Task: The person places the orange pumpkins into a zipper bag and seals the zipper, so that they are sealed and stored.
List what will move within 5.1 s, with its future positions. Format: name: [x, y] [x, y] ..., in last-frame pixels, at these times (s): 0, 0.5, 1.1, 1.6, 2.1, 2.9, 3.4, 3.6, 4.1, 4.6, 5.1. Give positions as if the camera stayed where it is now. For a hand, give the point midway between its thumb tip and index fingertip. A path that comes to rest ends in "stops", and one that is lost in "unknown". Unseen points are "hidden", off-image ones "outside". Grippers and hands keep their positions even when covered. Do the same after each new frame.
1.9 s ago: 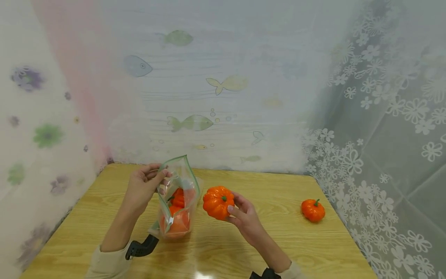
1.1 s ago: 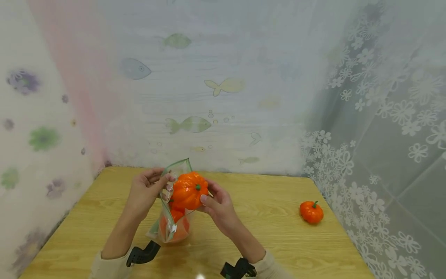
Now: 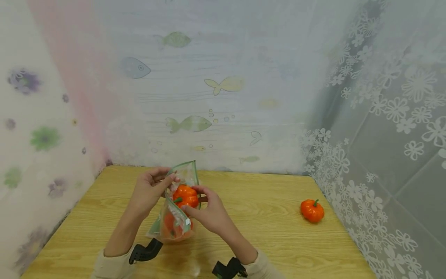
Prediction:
small orange pumpkin: [185, 198] [182, 199] [179, 199] [175, 199] stops
small orange pumpkin: [312, 211] [312, 211] [312, 211] [312, 211] [312, 211] [312, 211] [312, 211] [307, 209] [307, 208] [304, 207] [299, 203]
left hand: [174, 175] [173, 174] [170, 174] [164, 172] [163, 171] [162, 171] [161, 173] [160, 172] [160, 173] stops
right hand: [185, 196] [181, 197] [175, 199] [193, 187] [229, 196] [290, 200] [316, 203] [314, 205] [312, 206] [312, 205] [305, 200]

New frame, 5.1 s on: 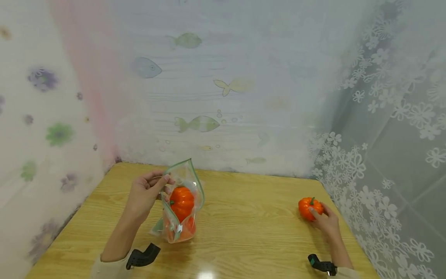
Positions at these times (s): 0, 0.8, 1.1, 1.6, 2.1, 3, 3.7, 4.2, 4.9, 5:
clear zipper bag with green seal: [181, 202] [183, 204] [184, 203] [184, 203] [178, 192] [170, 183] [174, 191] [177, 190] stops
small orange pumpkin: [181, 201] [183, 202] [185, 201] [186, 202] [182, 190] hidden hidden hidden hidden hidden
small orange pumpkin: [310, 208] [267, 203] [248, 205] [218, 190] [191, 167] [185, 163] [190, 176] [194, 173] stops
left hand: [169, 176] [171, 176] [173, 175] [177, 177] [177, 165] [181, 152] [185, 163] [186, 162] [189, 163] [190, 164]
right hand: [313, 204] [271, 200] [253, 200] [224, 185] [199, 165] [187, 164] [188, 174] stops

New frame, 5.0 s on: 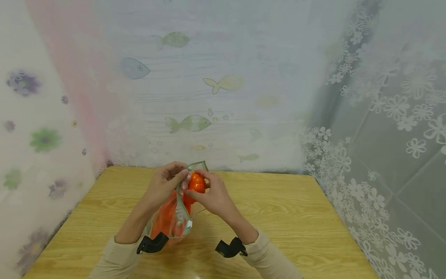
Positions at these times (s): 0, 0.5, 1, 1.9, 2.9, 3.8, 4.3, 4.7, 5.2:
clear zipper bag with green seal: [177, 205] [179, 206] [181, 206] [179, 200] [179, 203] [175, 208] [179, 212] [190, 204] [196, 194]
small orange pumpkin: hidden hidden hidden [180, 205] [179, 211] [174, 215] [181, 218] [190, 207] [193, 198]
small orange pumpkin: [195, 184] [196, 183] [198, 183] [192, 185] [195, 193] [190, 202] [195, 202] [203, 193] [209, 186]
left hand: [187, 172] [189, 173] [190, 174] [181, 169] [184, 176] [181, 179] [164, 185] [162, 208] [159, 183]
right hand: [187, 181] [191, 179] [189, 180] [204, 172] [206, 169] [203, 179] [211, 173] [219, 165] [232, 158]

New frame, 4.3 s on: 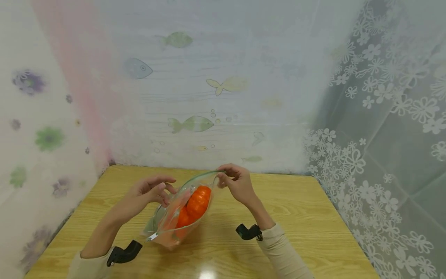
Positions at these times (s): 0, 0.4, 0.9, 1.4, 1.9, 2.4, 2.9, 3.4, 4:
clear zipper bag with green seal: [183, 211] [194, 203] [200, 193] [201, 201] [202, 203] [196, 192] [197, 192] [199, 198] [199, 197]
small orange pumpkin: [185, 217] [194, 206] [197, 197] [196, 206] [197, 208] [192, 195] [192, 195] [196, 201] [194, 200]
small orange pumpkin: [199, 201] [207, 193] [213, 185] [223, 201] [224, 203] [218, 195] [218, 195] [222, 200] [220, 199]
left hand: [169, 184] [167, 206] [164, 182] [160, 166] [160, 172] [154, 163] [155, 163] [155, 168] [155, 167]
right hand: [215, 173] [223, 165] [237, 158] [241, 163] [244, 163] [239, 157] [240, 158] stops

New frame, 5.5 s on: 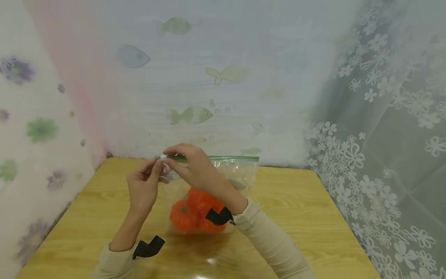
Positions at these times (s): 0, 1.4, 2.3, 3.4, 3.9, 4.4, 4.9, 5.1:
clear zipper bag with green seal: [206, 194] [203, 199] [190, 175] [191, 180] [191, 179] [191, 179] [189, 181] [188, 182]
small orange pumpkin: [200, 198] [201, 200] [187, 176] [188, 183] [188, 182] [188, 181] [186, 184] [185, 185]
small orange pumpkin: hidden [222, 204] [207, 181] [211, 189] [210, 187] [211, 187] [209, 189] [208, 190]
left hand: [163, 162] [164, 164] [159, 142] [157, 146] [155, 146] [155, 146] [152, 148] [152, 149]
right hand: [162, 158] [166, 163] [168, 141] [180, 148] [183, 147] [187, 147] [191, 151] [194, 151]

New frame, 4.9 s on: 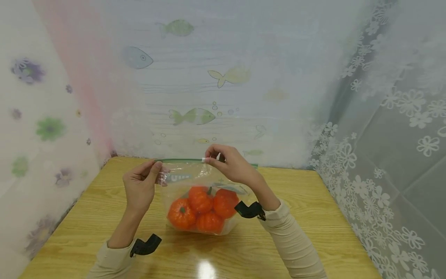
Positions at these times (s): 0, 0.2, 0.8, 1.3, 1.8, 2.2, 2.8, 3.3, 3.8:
clear zipper bag with green seal: [203, 196] [203, 197] [202, 197] [198, 192] [193, 183] [198, 197] [201, 198] [218, 211] [218, 207]
small orange pumpkin: [201, 199] [200, 200] [199, 201] [196, 196] [190, 186] [195, 201] [198, 200] [214, 214] [214, 203]
small orange pumpkin: [226, 203] [225, 204] [224, 205] [220, 200] [214, 190] [221, 203] [225, 203] [242, 215] [238, 202]
left hand: [160, 163] [160, 163] [157, 165] [155, 160] [152, 152] [151, 166] [149, 164] [172, 164] [178, 161]
right hand: [204, 162] [206, 163] [215, 164] [229, 161] [238, 156] [237, 172] [244, 170] [253, 169] [247, 164]

